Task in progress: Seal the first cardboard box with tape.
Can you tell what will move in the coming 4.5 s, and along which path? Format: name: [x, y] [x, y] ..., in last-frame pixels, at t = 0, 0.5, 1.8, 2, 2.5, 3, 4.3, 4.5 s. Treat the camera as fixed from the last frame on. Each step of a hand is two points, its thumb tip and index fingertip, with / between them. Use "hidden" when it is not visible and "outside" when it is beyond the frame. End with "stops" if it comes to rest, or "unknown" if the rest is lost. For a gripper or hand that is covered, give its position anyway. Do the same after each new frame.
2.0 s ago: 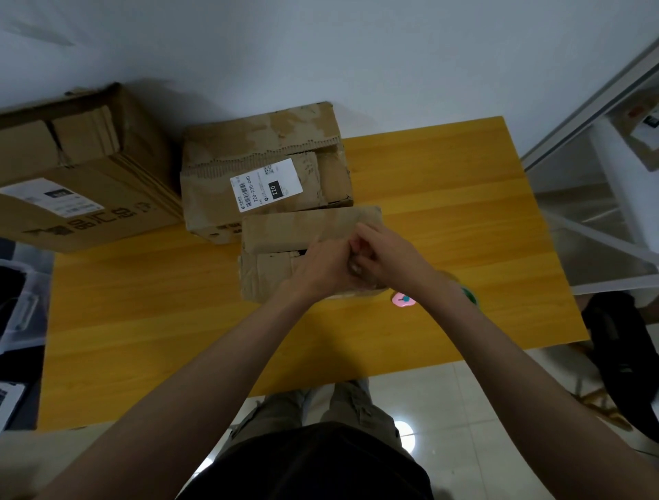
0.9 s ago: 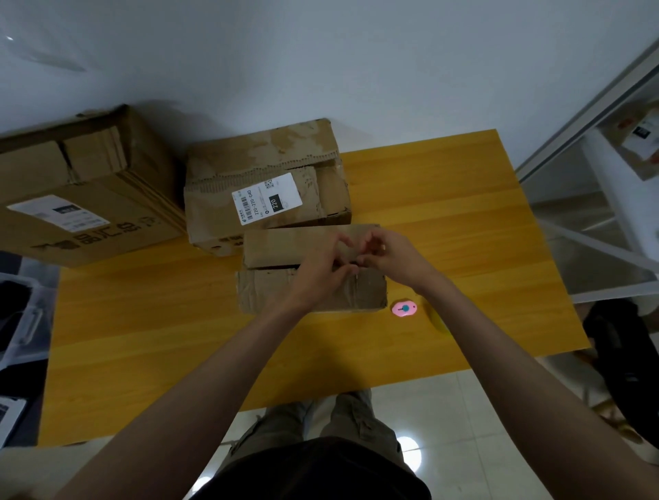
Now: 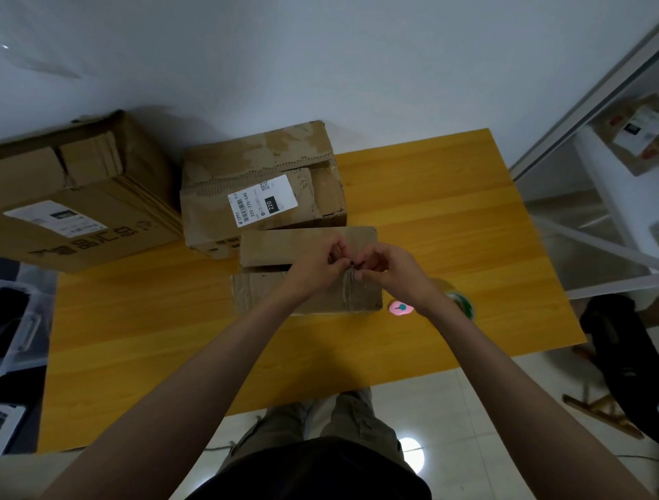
yellow tape roll: [455, 307] [455, 307] [455, 307] [455, 307] [455, 307] [455, 307] [456, 307] [457, 292]
left hand: [346, 260]/[346, 257] [343, 264]/[347, 264] [358, 319]/[349, 276] [363, 319]/[347, 278] [350, 280]/[344, 281] [355, 279]/[348, 283] [351, 275]/[343, 268] [355, 275]/[347, 265]
right hand: [354, 275]/[357, 263] [353, 269]/[356, 276] [355, 274]/[360, 279] [353, 309]/[350, 276] [345, 286]/[353, 283] [345, 296]/[348, 290] [451, 335]/[445, 326] [446, 312]/[446, 304]

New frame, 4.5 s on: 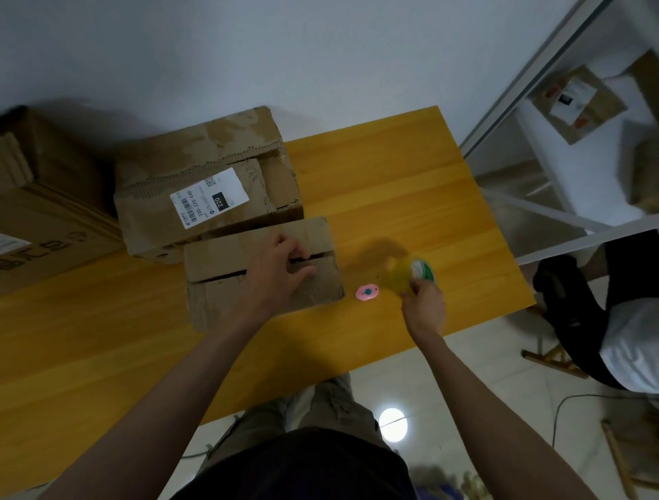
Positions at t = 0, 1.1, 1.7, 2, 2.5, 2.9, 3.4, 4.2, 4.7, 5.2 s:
yellow tape roll: [413, 275] [258, 233] [236, 255] [236, 261] [241, 269] [252, 268] [275, 241] [289, 260] [203, 302] [308, 292]
left hand: [314, 268]/[305, 259] [252, 219]/[252, 212] [208, 229]/[213, 231] [171, 250]/[176, 251] [142, 286]/[145, 296] [162, 294]/[168, 302] [137, 245]/[144, 252] [169, 293]/[167, 302] [198, 370]/[202, 377] [208, 349]/[210, 354]
right hand: [409, 293]/[409, 284] [300, 267]/[292, 258] [258, 254]/[273, 256] [242, 256]/[282, 260] [258, 285]/[253, 259] [285, 271]/[274, 254] [305, 235]/[301, 229] [315, 248]/[308, 237] [235, 264]/[217, 254] [315, 261]/[305, 271]

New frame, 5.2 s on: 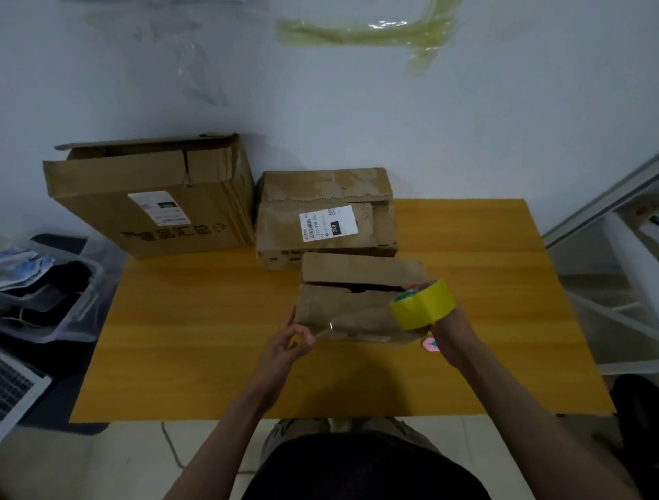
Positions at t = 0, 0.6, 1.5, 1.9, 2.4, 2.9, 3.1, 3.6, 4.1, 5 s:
small brown cardboard box: [361, 297] [363, 317] [356, 307] [356, 302] [356, 302] [356, 302] [357, 300] [357, 310] [343, 309] [335, 309]
yellow tape roll: [422, 305] [407, 244] [404, 246] [387, 231] [377, 288] [408, 270] [405, 264] [407, 269] [405, 293] [445, 307]
left hand: [320, 333]/[315, 340] [309, 282]/[309, 282] [324, 242]/[314, 246] [293, 269]/[295, 269] [288, 249]/[285, 247] [318, 250]/[318, 252] [323, 247]/[323, 247] [325, 258]/[325, 259] [311, 278]/[302, 288] [337, 287]/[336, 291]
right hand: [419, 288]/[408, 295] [405, 242]/[407, 257] [406, 240]/[402, 254] [401, 234]/[399, 239] [384, 298]/[384, 281] [418, 263]/[413, 283] [412, 256]/[403, 268] [412, 261]/[402, 268] [409, 288]/[404, 281] [456, 308]/[460, 291]

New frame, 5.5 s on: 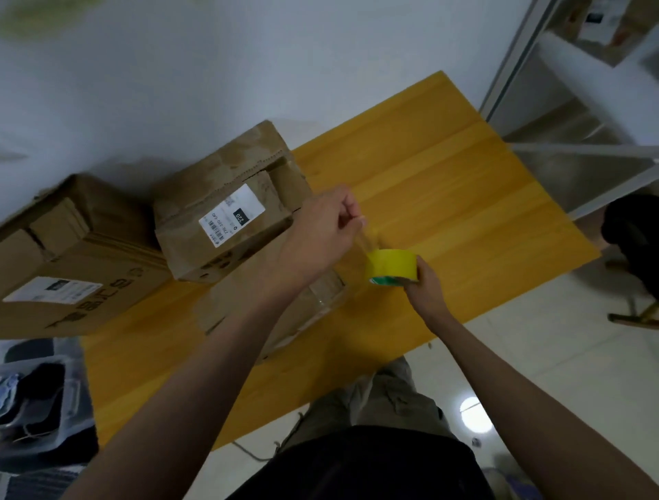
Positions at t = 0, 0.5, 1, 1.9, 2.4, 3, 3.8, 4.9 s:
yellow tape roll: [392, 267] [372, 228] [362, 223] [289, 283] [286, 289] [288, 280] [289, 276] [292, 276]
pink mini cutter: [396, 279] [398, 279] [396, 265] [293, 269] [288, 267] [293, 231] [271, 241] [281, 245]
left hand: [362, 215]/[355, 218] [360, 209]/[356, 208] [355, 205]/[354, 204] [223, 188]/[236, 200] [285, 287]/[245, 218] [289, 272]/[248, 204] [290, 268]/[250, 197] [297, 268]/[257, 196]
right hand: [396, 273]/[398, 258] [406, 283]/[412, 269] [394, 268]/[395, 267] [290, 268]/[279, 269] [277, 254]/[286, 273] [297, 228]/[293, 241] [274, 241]/[270, 233] [288, 246]/[292, 242]

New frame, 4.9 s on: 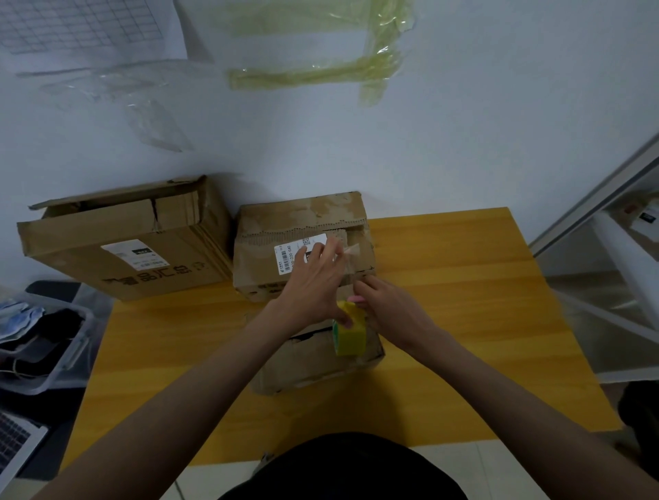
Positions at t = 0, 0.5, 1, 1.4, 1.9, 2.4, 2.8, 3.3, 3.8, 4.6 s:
pink mini cutter: [356, 299] [394, 290] [414, 360] stops
strip of clear tape: hidden [352, 263] [347, 269] [349, 270] [352, 269] [355, 270] [356, 272] [363, 280] [352, 277] hidden
left hand: [356, 323]/[346, 251] [354, 326]/[345, 251] [354, 329]/[343, 255] [352, 334]/[354, 258] [348, 331]/[357, 257] [351, 330]/[365, 255] [352, 334]/[364, 256] [352, 338]/[351, 276] [352, 329]/[347, 276] [351, 312]/[343, 295]
right hand: [356, 302]/[361, 299] [388, 292]/[391, 295] [409, 361]/[418, 362] [360, 280]/[348, 285] [344, 296]/[341, 296] [345, 290]/[342, 293] [354, 285]/[349, 292] [377, 294]/[378, 299] [383, 292]/[388, 289] [339, 322]/[352, 329]

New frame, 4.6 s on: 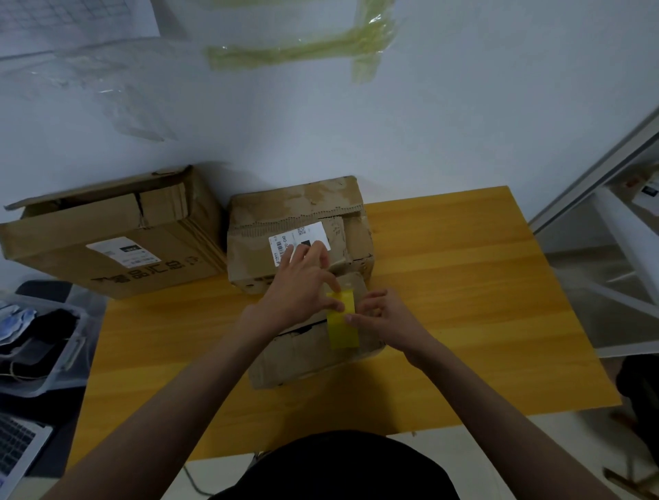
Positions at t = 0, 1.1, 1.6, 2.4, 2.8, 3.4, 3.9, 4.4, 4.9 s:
yellow tape roll: [342, 319] [343, 319] [341, 317] [424, 282] [444, 302] [439, 296] [437, 309] stops
strip of clear tape: hidden hidden hidden hidden hidden [429, 281] [432, 266] [394, 280] [375, 292]
left hand: [351, 304]/[342, 287] [338, 288]/[334, 287] [338, 284]/[333, 283] [416, 263]/[416, 264] [426, 286]/[430, 294] [427, 284]/[424, 282] [426, 255]/[418, 243] [386, 257]/[383, 259] [363, 266]/[363, 267]
right hand: [339, 315]/[352, 322] [341, 314]/[350, 316] [339, 314]/[348, 317] [415, 295]/[430, 293] [437, 314]/[448, 315] [426, 313]/[438, 311] [446, 293]/[459, 281] [405, 291]/[402, 292] [381, 295]/[393, 303]

